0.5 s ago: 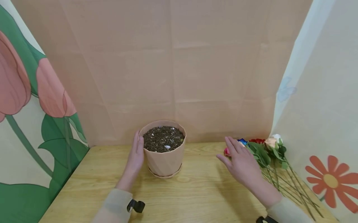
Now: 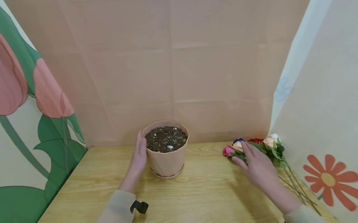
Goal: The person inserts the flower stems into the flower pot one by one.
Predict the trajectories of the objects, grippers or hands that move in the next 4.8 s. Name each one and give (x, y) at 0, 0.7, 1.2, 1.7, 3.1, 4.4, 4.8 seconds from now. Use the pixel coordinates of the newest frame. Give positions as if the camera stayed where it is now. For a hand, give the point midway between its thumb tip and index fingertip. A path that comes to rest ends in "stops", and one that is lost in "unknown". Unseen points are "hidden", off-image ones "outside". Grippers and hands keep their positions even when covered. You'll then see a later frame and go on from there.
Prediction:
pink flower pot with soil: (166, 151) (172, 151) (177, 152) (177, 151) (182, 153) stops
pink rose: (235, 156) (235, 156) (235, 156) (235, 156) (232, 159) (219, 130) (213, 119)
left hand: (148, 133) (154, 133) (159, 133) (158, 133) (165, 133) stops
right hand: (244, 150) (254, 157) (258, 160) (259, 165) (257, 167) (243, 141) (238, 130)

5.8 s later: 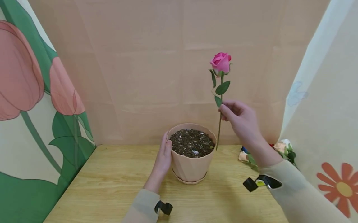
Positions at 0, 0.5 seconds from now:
pink rose: (222, 94) (206, 92)
right hand: (225, 106) (210, 102)

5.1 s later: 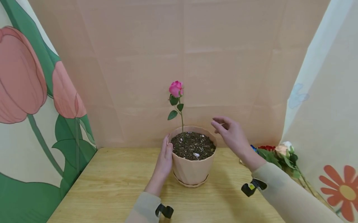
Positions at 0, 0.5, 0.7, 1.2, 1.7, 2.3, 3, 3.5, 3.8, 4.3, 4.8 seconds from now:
peach rose: (242, 161) (242, 161) (242, 161) (242, 161) (242, 161) (242, 161) (242, 161) (262, 173) (263, 171) (264, 160) (263, 150)

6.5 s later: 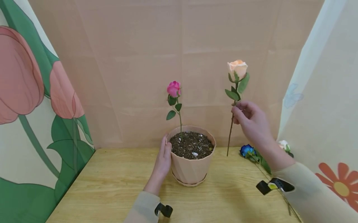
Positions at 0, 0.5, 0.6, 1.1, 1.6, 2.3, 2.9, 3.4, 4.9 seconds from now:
peach rose: (234, 102) (219, 94) (217, 93) (209, 93) (201, 97) (195, 103) (192, 104) stops
right hand: (238, 109) (223, 100) (222, 99) (213, 99) (205, 104) (199, 112) (196, 115) (196, 115) (198, 117)

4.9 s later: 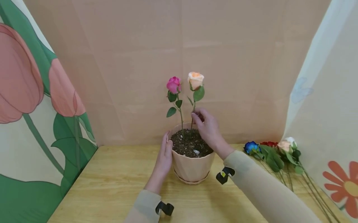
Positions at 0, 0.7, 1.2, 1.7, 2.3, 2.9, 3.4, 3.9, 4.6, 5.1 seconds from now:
right hand: (199, 115) (198, 115) (197, 117) (196, 116) (196, 115) (204, 114) (228, 123) (254, 136) (278, 154) (281, 164)

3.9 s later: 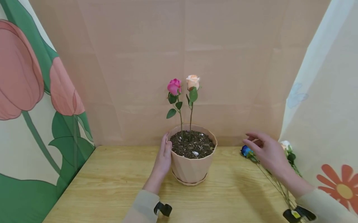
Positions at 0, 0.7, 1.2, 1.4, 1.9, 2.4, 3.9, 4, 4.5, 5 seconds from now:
blue rose: (257, 164) (257, 164) (257, 164) (257, 164) (257, 164) (257, 164) (256, 166) (255, 164) (252, 151) (253, 134)
right hand: (251, 138) (274, 156) (277, 166) (276, 169) (274, 173) (272, 175) (272, 178) (271, 176) (267, 163) (265, 150)

